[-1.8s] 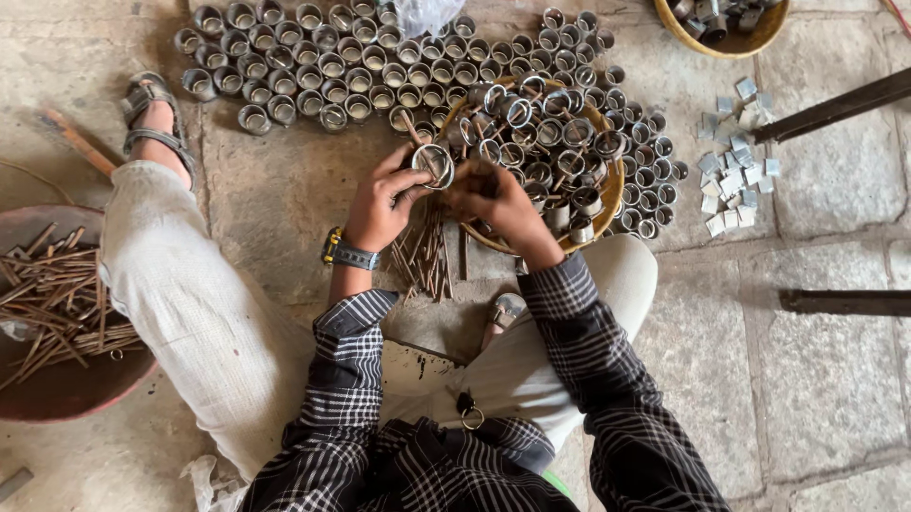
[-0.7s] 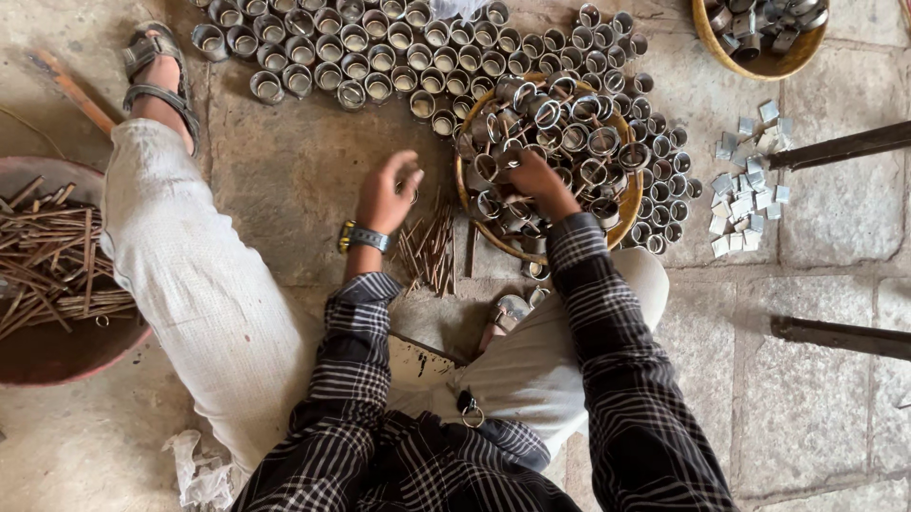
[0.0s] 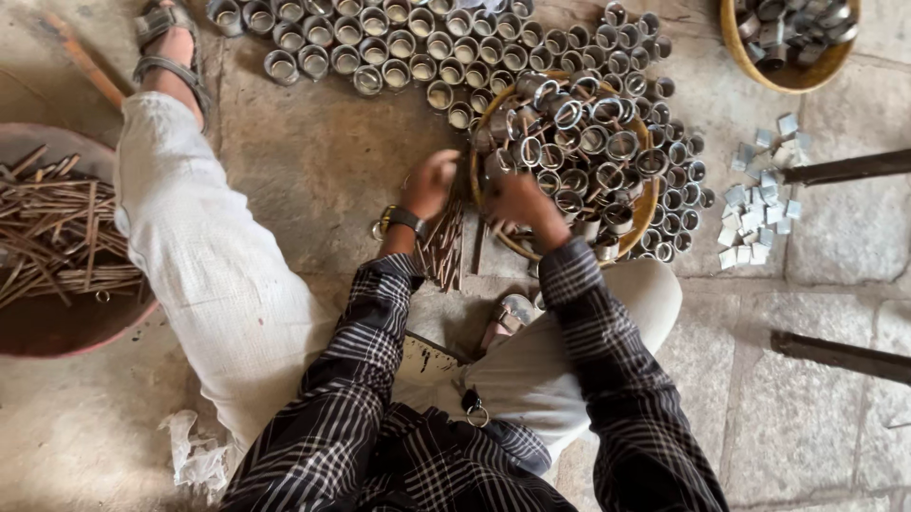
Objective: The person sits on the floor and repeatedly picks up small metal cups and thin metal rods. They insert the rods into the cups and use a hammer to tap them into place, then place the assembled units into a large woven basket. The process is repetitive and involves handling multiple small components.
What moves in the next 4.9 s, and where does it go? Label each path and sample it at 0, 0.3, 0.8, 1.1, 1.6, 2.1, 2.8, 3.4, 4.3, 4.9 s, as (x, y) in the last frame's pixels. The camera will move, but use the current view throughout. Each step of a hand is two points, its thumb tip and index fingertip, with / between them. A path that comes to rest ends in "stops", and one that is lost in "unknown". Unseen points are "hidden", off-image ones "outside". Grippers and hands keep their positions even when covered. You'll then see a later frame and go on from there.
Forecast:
small metal cup: hidden (405, 187) (403, 177) (385, 147) (391, 125) (391, 124) (388, 122) (423, 135) (428, 140) (476, 174)
thin metal rod: hidden hidden hidden hidden (456, 162) (449, 166) (449, 169) (464, 181) (456, 165) (463, 147)
left hand: (450, 167)/(453, 154) (398, 205)/(404, 196) (410, 181)/(399, 179) (373, 145)/(379, 141) (398, 146)/(383, 132) (401, 144)/(384, 133) (401, 145)/(387, 135) (436, 163)/(420, 145) (436, 167)/(425, 152) (473, 204)/(482, 180)
right hand: (486, 198)/(486, 199) (430, 273)/(433, 262) (435, 234)/(451, 239) (426, 224)/(440, 221) (506, 193)/(506, 188) (501, 192)/(497, 189) (493, 197)/(494, 199) (484, 204)/(488, 201) (490, 198)/(490, 197) (498, 177)/(493, 174)

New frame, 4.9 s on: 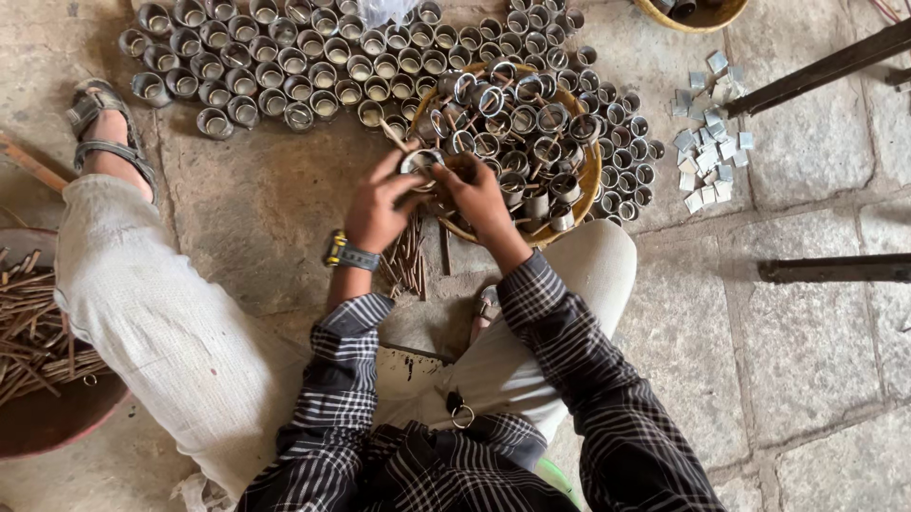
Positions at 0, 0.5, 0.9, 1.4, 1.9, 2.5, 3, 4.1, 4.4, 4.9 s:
small metal cup: (421, 168) (558, 124) (558, 113) hidden hidden hidden hidden hidden hidden hidden
small metal cup: hidden hidden hidden hidden hidden hidden (321, 131) (335, 220) (342, 216) (393, 179)
small metal cup: hidden hidden hidden hidden (238, 108) (256, 105) (254, 115) (260, 215) stops
small metal cup: hidden hidden hidden hidden hidden (307, 72) (313, 90) (329, 190) stops
small metal cup: hidden hidden hidden hidden hidden (270, 50) (280, 67) (293, 170) stops
small metal cup: hidden hidden hidden hidden (234, 80) (256, 76) (262, 86) (272, 190) stops
left hand: (425, 197)/(427, 172) (363, 168)/(318, 122) (336, 171)/(316, 155) (348, 164)/(317, 147) (325, 114)/(298, 64) (304, 106)/(313, 81) (313, 130)/(320, 115) (335, 232)/(332, 227) (338, 223)/(335, 218) (400, 202)/(384, 179)
right hand: (442, 167)/(439, 165) (541, 136)/(546, 134) (549, 113)/(553, 111) (395, 274)/(387, 259) (391, 270)/(383, 254) (377, 261)/(375, 245) (391, 261)/(391, 251) (403, 252)/(419, 249) (415, 232)/(420, 229) (422, 174)/(404, 167)

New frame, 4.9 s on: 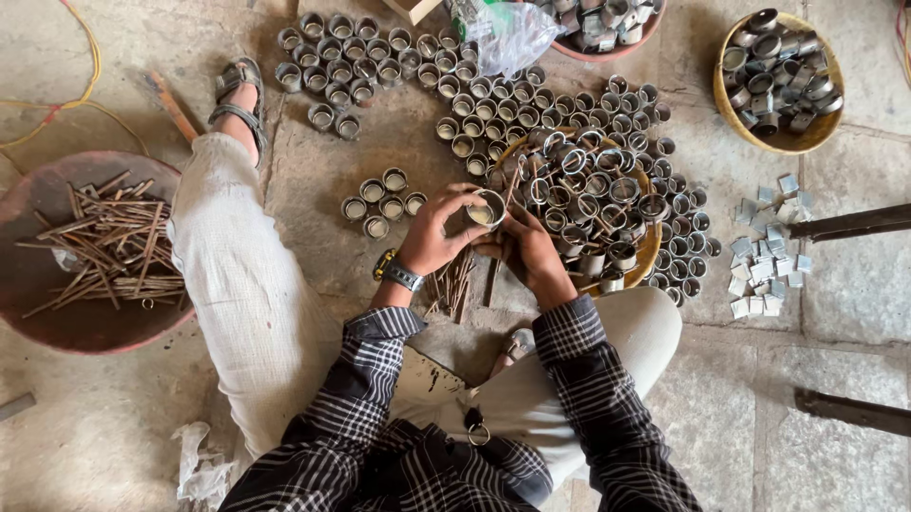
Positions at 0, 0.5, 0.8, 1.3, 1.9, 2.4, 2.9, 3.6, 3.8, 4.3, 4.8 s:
small metal cup: (485, 208) (459, 197) (428, 176) (442, 178) (467, 195) (478, 202) (492, 215) (616, 179) (611, 167) hidden hidden
thin metal rod: hidden (504, 193) (474, 211) (472, 224) (487, 217) (484, 211) (482, 198) hidden hidden hidden hidden
left hand: (485, 229)/(478, 205) (440, 200)/(448, 197) (434, 193)/(424, 187) (456, 204)/(438, 187) (473, 221)/(465, 207) (482, 224)/(478, 211) (496, 235)/(489, 204) (394, 233)/(383, 226) (387, 251)/(371, 245) (399, 277)/(388, 268) (390, 259)/(376, 245)
right hand: (508, 211)/(492, 201) (505, 214)/(496, 215) (490, 254)/(485, 236) (493, 263)/(485, 244) (498, 246)/(494, 231) (499, 237)/(496, 226) (507, 220)/(507, 208) (608, 186)/(618, 171) (595, 174)/(599, 168) (437, 273)/(437, 265) (456, 262)/(450, 255)

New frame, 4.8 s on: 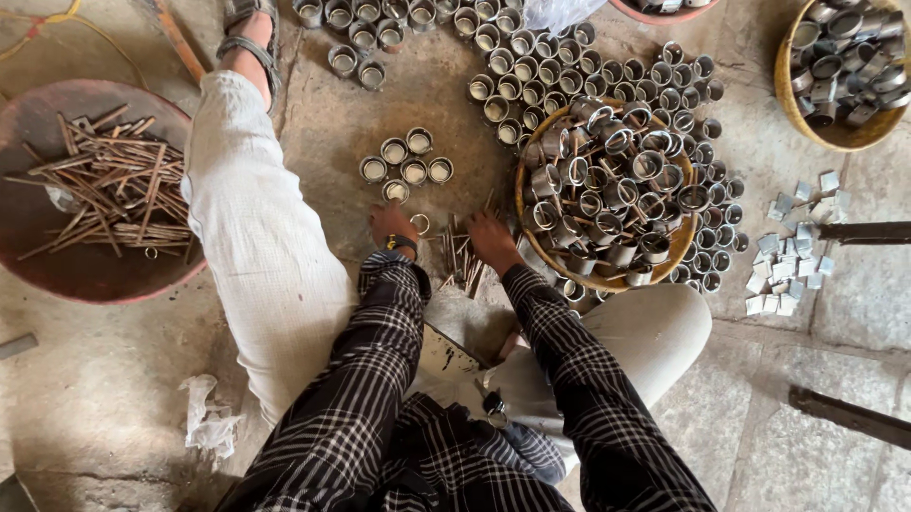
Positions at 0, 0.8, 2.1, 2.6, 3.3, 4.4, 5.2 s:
small metal cup: (396, 191) (484, 160) (491, 151) (517, 172) (532, 178) (551, 195) (613, 176)
thin metal rod: hidden (541, 152) (522, 210) (531, 219) (530, 202) (538, 174) hidden
left hand: (409, 225)/(396, 209) (486, 171)/(476, 158) (506, 181)/(482, 158) (525, 203)/(503, 180) (528, 205)/(521, 190) (544, 228)/(533, 208) (446, 157)/(420, 118)
right hand: (478, 237)/(472, 228) (552, 190)/(538, 188) (547, 252)/(539, 240) (537, 259)/(533, 229) (540, 253)/(539, 228) (546, 229)/(545, 221) (602, 187)/(606, 185)

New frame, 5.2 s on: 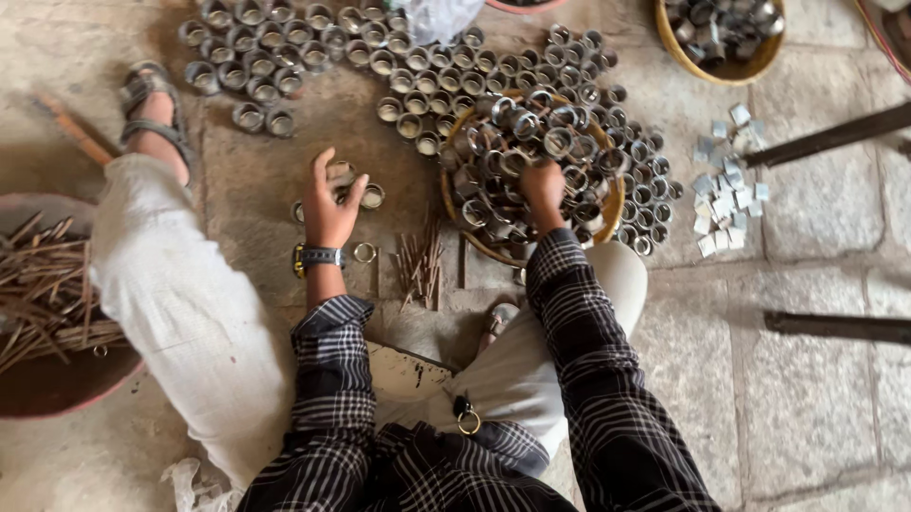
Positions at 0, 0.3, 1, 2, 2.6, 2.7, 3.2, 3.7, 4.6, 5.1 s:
small metal cup: (302, 212) (302, 212) (288, 218) (351, 192) (341, 176) (344, 180) (353, 174) (380, 178) stops
thin metal rod: hidden hidden hidden (402, 204) (401, 200) (403, 198) (399, 201) (417, 203) (419, 198) (416, 195)
left hand: (364, 181)/(330, 152) (318, 221)/(306, 224) (306, 220)/(298, 215) (350, 175)/(357, 182) (373, 186)/(348, 173) (375, 186)/(351, 174) (383, 186)/(365, 175) (412, 195)/(395, 181) stops
right hand: (529, 170)/(534, 167) (525, 175)/(538, 180) (418, 263)/(418, 257) (427, 233)/(427, 233) (432, 227)/(430, 221) (430, 228)/(432, 217) (425, 226)/(427, 218) (433, 213)/(434, 211) (435, 211)/(437, 203) (437, 208)/(437, 200)

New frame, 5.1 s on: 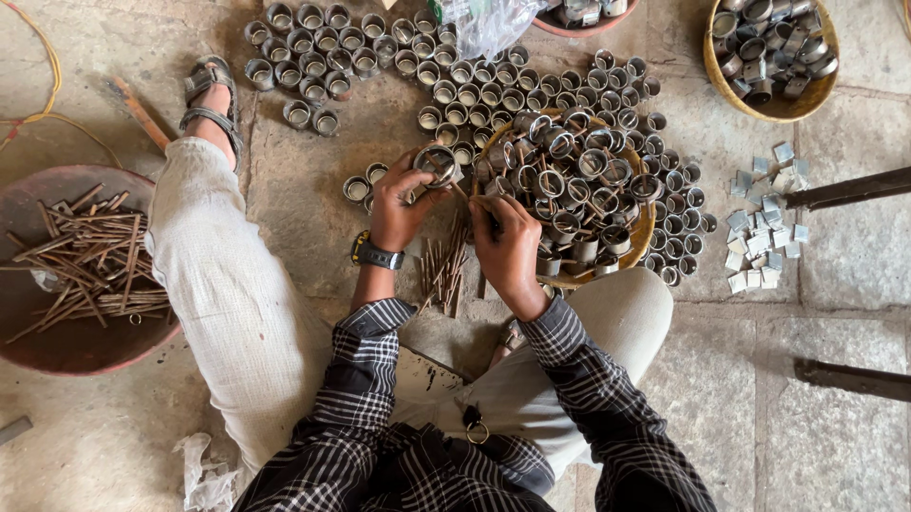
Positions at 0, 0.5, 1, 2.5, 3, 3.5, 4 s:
small metal cup: (436, 166) (457, 180) (547, 193) hidden hidden hidden hidden
thin metal rod: (458, 192) (445, 159) hidden hidden hidden hidden hidden
small metal cup: (372, 203) (372, 203) (372, 203) (379, 208) (410, 187) (448, 195) (437, 181)
left hand: (448, 194)/(435, 176) (466, 206)/(455, 190) (471, 203)/(438, 141) (396, 201)/(387, 200) (427, 201)/(408, 165) (446, 203)/(446, 187) (439, 200)/(432, 193)
right hand: (477, 206)/(477, 199) (478, 199)/(479, 198) (556, 202)/(564, 195) (434, 275)/(426, 267) (455, 218)/(450, 215) (496, 203)/(492, 201) (473, 236)/(466, 220)

